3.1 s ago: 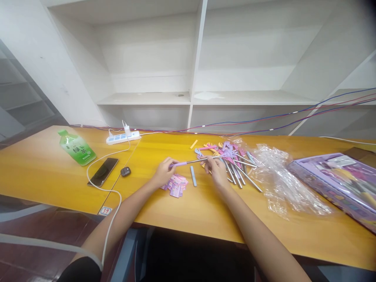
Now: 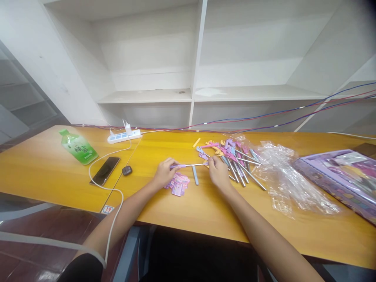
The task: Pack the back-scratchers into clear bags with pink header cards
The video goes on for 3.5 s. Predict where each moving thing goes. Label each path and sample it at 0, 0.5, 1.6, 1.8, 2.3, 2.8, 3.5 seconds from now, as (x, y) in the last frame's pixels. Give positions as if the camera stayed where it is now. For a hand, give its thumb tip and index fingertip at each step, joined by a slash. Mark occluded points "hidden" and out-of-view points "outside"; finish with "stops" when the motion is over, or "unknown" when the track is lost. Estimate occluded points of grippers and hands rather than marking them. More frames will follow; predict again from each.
purple telescopic back-scratcher: (196, 165) (193, 168) (188, 158) (188, 148) (201, 166) (203, 169) (220, 169)
left hand: (180, 166)/(180, 167) (181, 169)/(181, 169) (182, 158)/(180, 159) (176, 148)/(176, 152) (137, 164)/(136, 167) (139, 165)/(138, 169) (149, 167)/(142, 169)
right hand: (210, 158)/(212, 166) (204, 162)/(205, 170) (193, 158)/(198, 161) (194, 147)/(202, 152) (273, 163)/(277, 171) (269, 168)/(273, 175) (301, 165)/(302, 173)

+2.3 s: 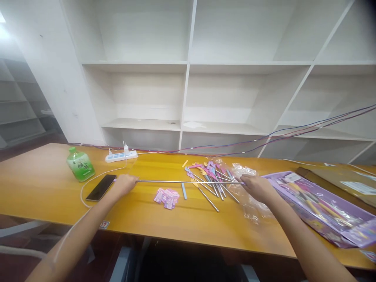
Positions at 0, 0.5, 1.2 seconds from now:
purple telescopic back-scratcher: (189, 183) (191, 185) (204, 184)
left hand: (135, 180)/(134, 184) (137, 181)/(135, 186) (148, 182)/(141, 184)
right hand: (239, 180)/(244, 186) (239, 184)/(243, 190) (258, 181)/(260, 188)

